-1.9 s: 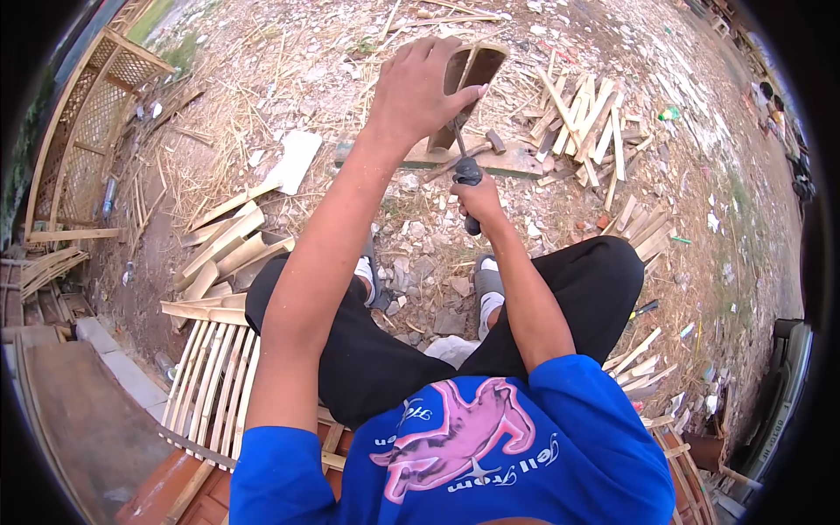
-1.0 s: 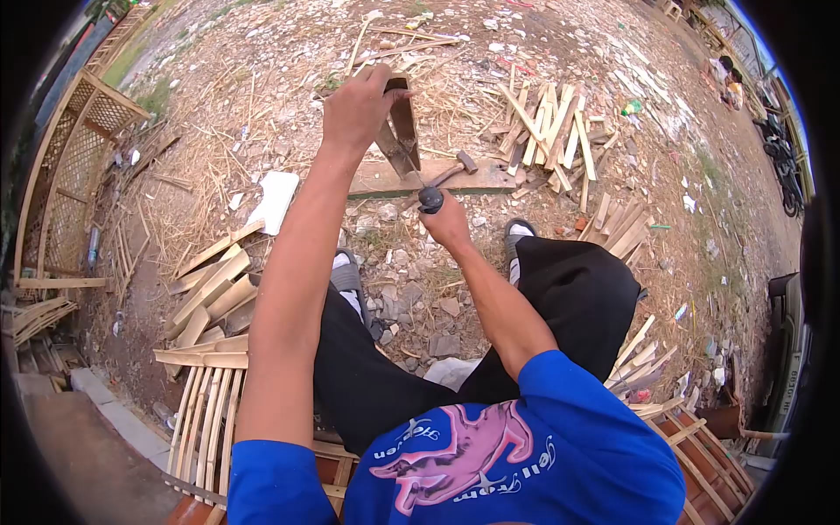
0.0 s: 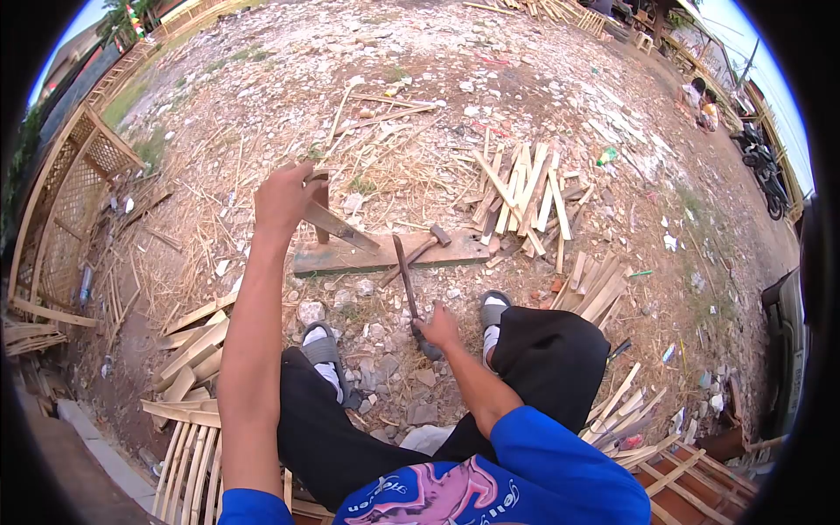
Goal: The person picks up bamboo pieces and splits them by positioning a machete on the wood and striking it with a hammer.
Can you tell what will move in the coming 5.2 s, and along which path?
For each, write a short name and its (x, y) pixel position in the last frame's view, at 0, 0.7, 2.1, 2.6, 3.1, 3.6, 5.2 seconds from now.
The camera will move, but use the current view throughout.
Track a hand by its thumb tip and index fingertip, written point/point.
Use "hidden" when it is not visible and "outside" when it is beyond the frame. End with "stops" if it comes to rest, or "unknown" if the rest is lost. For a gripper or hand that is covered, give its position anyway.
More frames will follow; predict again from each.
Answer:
machete with black handle: (409, 291) (395, 304) stops
half-round bamboo piece: (328, 218) (316, 280) (584, 307) (596, 302) (596, 302) hidden hidden
left hand: (322, 182)/(309, 175) (338, 174)/(327, 156) (262, 119)/(257, 114) (269, 169)/(264, 160) (254, 264)/(249, 256) (267, 410)/(242, 394) unknown
right hand: (415, 321)/(436, 302) (346, 309)/(341, 252) (573, 304)/(578, 300) (612, 311)/(627, 315) (561, 332)/(567, 321) (531, 256)/(525, 245) unknown

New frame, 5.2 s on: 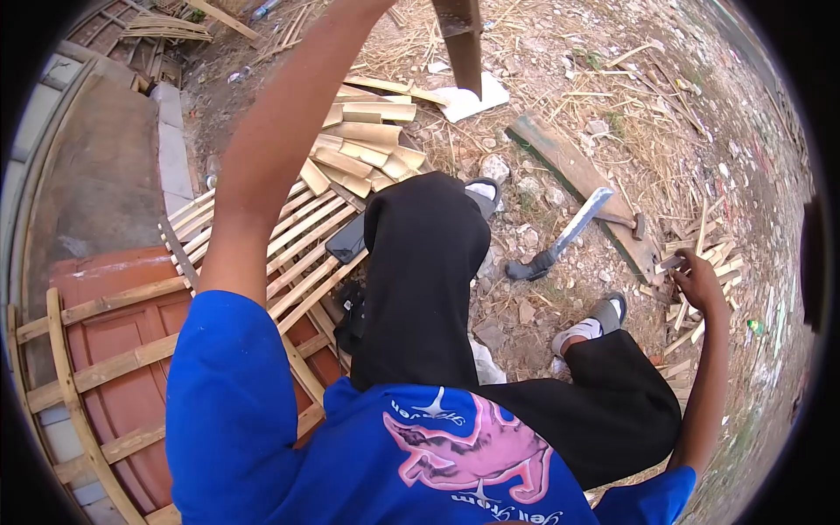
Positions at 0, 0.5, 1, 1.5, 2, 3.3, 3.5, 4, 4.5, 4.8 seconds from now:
machete with black handle: (567, 235) (567, 235) (564, 237) (567, 233) (635, 212) (662, 139) (675, 141) (664, 137) (659, 143) (691, 140)
half-round bamboo piece: hidden (611, 125) (630, 127) (646, 127) (631, 120) (636, 133) (636, 132) (636, 133) (635, 135) (665, 121)

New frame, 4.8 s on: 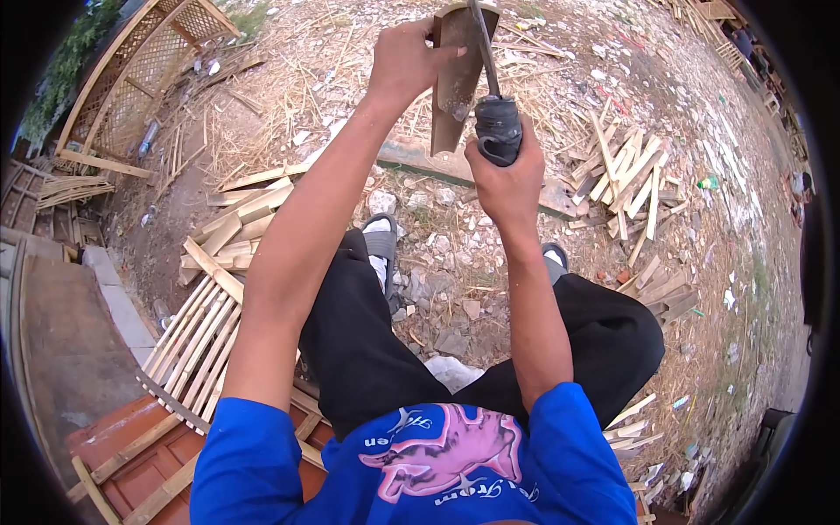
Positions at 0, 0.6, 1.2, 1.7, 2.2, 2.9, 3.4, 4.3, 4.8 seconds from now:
machete with black handle: (491, 79) (479, 100) (504, 104) (536, 91) (531, 106) (536, 116) (536, 114) (414, 47) (412, 41)
half-round bamboo piece: (457, 81) (473, 93) (484, 114) (490, 93) (507, 105) (504, 108) (505, 108) (476, 69) (475, 50)
left hand: (464, 54)/(442, 41) (470, 82)/(458, 70) (489, 83)/(473, 65) (508, 48)/(498, 28) (506, 110)/(487, 73) (506, 94)/(497, 87) (510, 96)/(500, 83) (426, 76)/(405, 80) (415, 72)/(399, 73)
right hand: (469, 143)/(489, 123) (467, 162)/(483, 145) (488, 165)/(500, 152) (508, 145)/(521, 131) (504, 159)/(516, 151) (516, 174)/(523, 162) (516, 173)/(523, 160) (473, 175)/(476, 174) (490, 172)/(490, 176)

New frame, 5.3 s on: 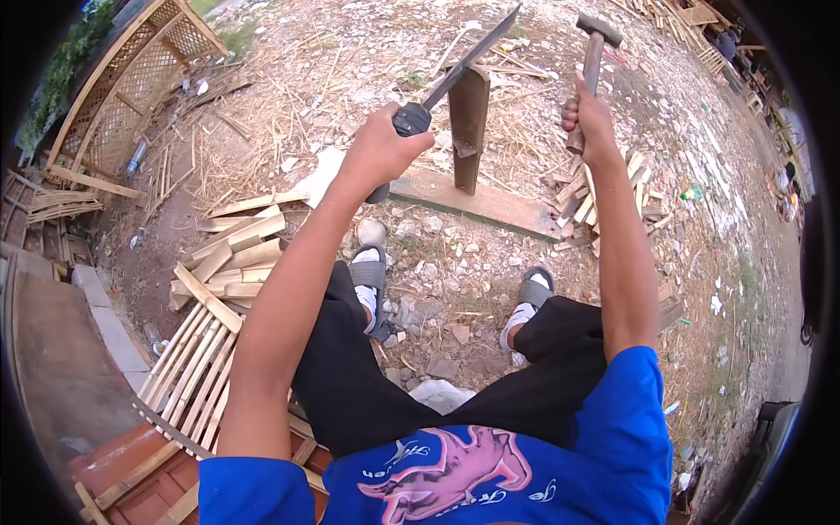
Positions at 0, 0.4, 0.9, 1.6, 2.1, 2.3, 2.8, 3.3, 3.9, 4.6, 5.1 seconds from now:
machete with black handle: (446, 84) (452, 103) (463, 88) (474, 74) (466, 79) (478, 79) (471, 95) (460, 118) (464, 129) (473, 141) (463, 140)
hammer with wooden handle: (591, 76) (538, 108) (549, 102) (595, 27) (546, 71) (621, 21) (557, 32) (531, 103) (540, 115) (534, 122) (527, 147)
left hand: (422, 138)/(406, 123) (437, 156)/(413, 138) (445, 145)/(422, 125) (458, 127)/(433, 110) (457, 124)/(435, 111) (464, 127)/(441, 112) (458, 144)/(434, 133) (446, 162)/(424, 150) (452, 168)/(430, 156) (464, 179)/(440, 166) (463, 181)/(441, 172)
right hand: (576, 80)/(572, 98) (567, 144)/(578, 148) (580, 143)/(592, 150) (617, 76)/(625, 97) (579, 119)/(595, 135) (624, 54)/(626, 84) (581, 68)/(597, 89) (558, 129)/(576, 151) (555, 138)/(570, 162) (541, 134)/(556, 147) (541, 169)/(555, 181)

